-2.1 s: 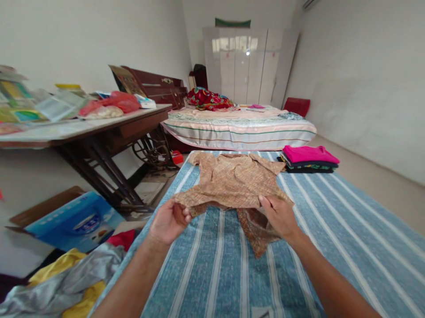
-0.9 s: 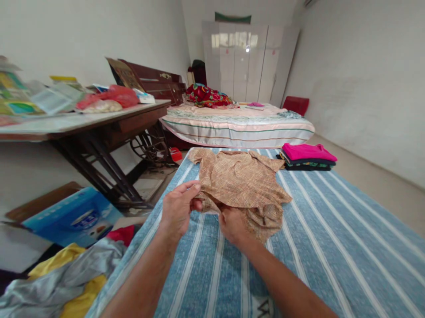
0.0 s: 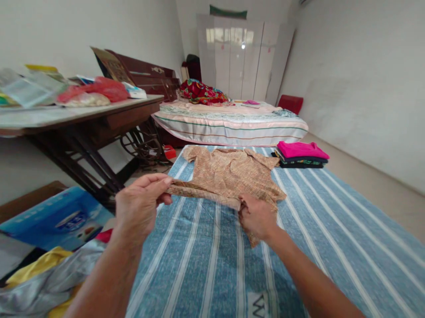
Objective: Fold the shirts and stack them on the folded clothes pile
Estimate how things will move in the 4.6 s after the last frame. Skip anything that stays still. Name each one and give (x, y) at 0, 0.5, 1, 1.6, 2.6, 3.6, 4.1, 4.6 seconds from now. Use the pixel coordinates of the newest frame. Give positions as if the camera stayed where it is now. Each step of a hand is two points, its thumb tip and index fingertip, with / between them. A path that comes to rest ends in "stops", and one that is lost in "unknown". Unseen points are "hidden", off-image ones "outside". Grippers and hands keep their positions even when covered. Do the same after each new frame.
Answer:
tan plaid short-sleeved shirt: (231, 177) (224, 196) (223, 197) (219, 196) (228, 197) (231, 200) stops
left hand: (174, 183)/(169, 181) (159, 255)/(155, 250) unknown
right hand: (246, 210)/(238, 204) (246, 254)/(239, 252) (265, 237)/(257, 235) (256, 193)/(262, 204) (250, 259)/(249, 263) (304, 228)/(298, 225) (320, 248)/(314, 240) (313, 237)/(307, 234)

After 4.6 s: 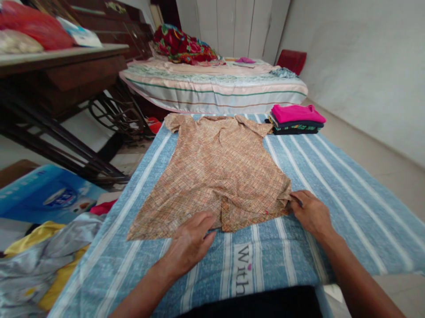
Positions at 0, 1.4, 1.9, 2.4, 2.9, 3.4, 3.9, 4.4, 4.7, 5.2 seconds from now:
left hand: (212, 231)/(218, 224) (214, 239)/(216, 241) (223, 226)/(232, 225) (224, 212)/(229, 203) (238, 228)/(241, 220) (234, 233)/(238, 230) (223, 231)/(232, 234) (219, 238)/(227, 235) (187, 229)/(194, 222) (158, 224)/(159, 230)
right hand: (294, 199)/(290, 196) (238, 237)/(231, 236) (289, 199)/(279, 196) (309, 194)/(312, 193) (318, 185)/(318, 179) (323, 183)/(322, 179) (328, 188)/(325, 184) (322, 210)/(320, 206) (323, 211)/(322, 207) (321, 214)/(320, 209)

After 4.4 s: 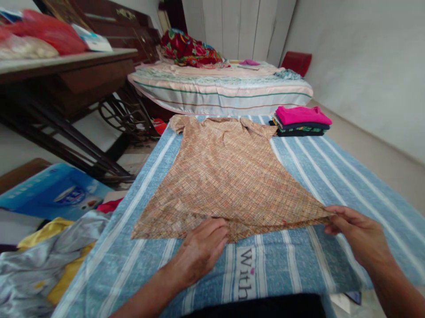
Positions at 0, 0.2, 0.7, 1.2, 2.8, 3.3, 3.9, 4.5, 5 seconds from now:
left hand: (222, 239)/(230, 236) (190, 229)/(197, 223) (162, 223)/(163, 229) (150, 238)/(154, 231) unknown
right hand: (329, 214)/(327, 210) (329, 215)/(328, 210) (327, 218)/(326, 213) (328, 223)/(326, 219) (328, 227)/(317, 223) (329, 228)/(318, 222) (245, 239)/(241, 241) (248, 229)/(242, 231) (292, 218)/(281, 211)

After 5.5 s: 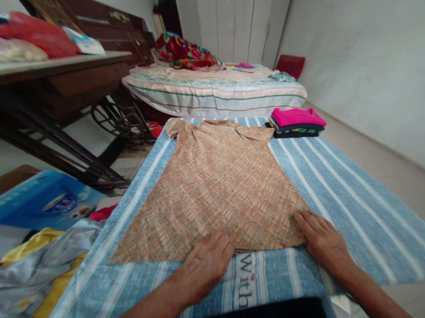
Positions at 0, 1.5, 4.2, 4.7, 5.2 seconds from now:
tan plaid short-sleeved shirt: (219, 184) (223, 184) (215, 176) (215, 176) (216, 173)
left hand: (222, 254)/(227, 261) (226, 265)/(230, 269) (241, 173)/(226, 163) (240, 176)/(227, 165) (241, 178)/(227, 165)
right hand: (312, 230)/(296, 216) (234, 267)/(226, 250) unknown

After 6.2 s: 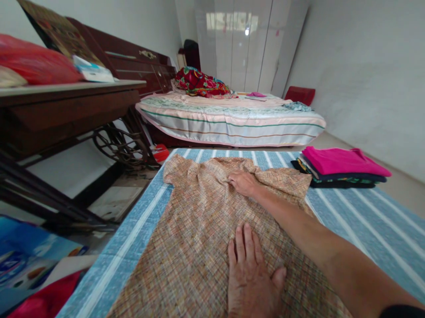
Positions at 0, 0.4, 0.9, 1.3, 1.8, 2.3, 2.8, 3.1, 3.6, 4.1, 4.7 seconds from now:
tan plaid short-sleeved shirt: (232, 230) (230, 227) (230, 225) (233, 229) (244, 273) stops
left hand: (279, 265)/(255, 232) (278, 265)/(254, 232) (276, 263)/(253, 231) (280, 262)/(253, 230) (288, 261)/(259, 227) (290, 264)/(268, 234) unknown
right hand: (231, 182)/(230, 184) (254, 171)/(261, 169) (279, 163)/(280, 164) (274, 171)/(275, 168) (303, 230)/(298, 224) unknown

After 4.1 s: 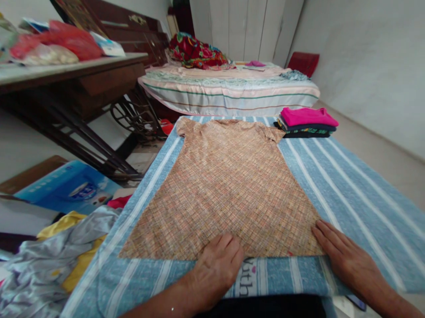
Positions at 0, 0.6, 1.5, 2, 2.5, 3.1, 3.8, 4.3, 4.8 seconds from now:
left hand: (235, 263)/(244, 257) (216, 258)/(228, 246) (137, 255)/(156, 240) unknown
right hand: (331, 248)/(312, 231) (332, 252)/(315, 232) (334, 254)/(316, 233) (329, 254)/(311, 233) (328, 249)/(307, 231) (263, 177)/(268, 164) (265, 179)/(272, 168) stops

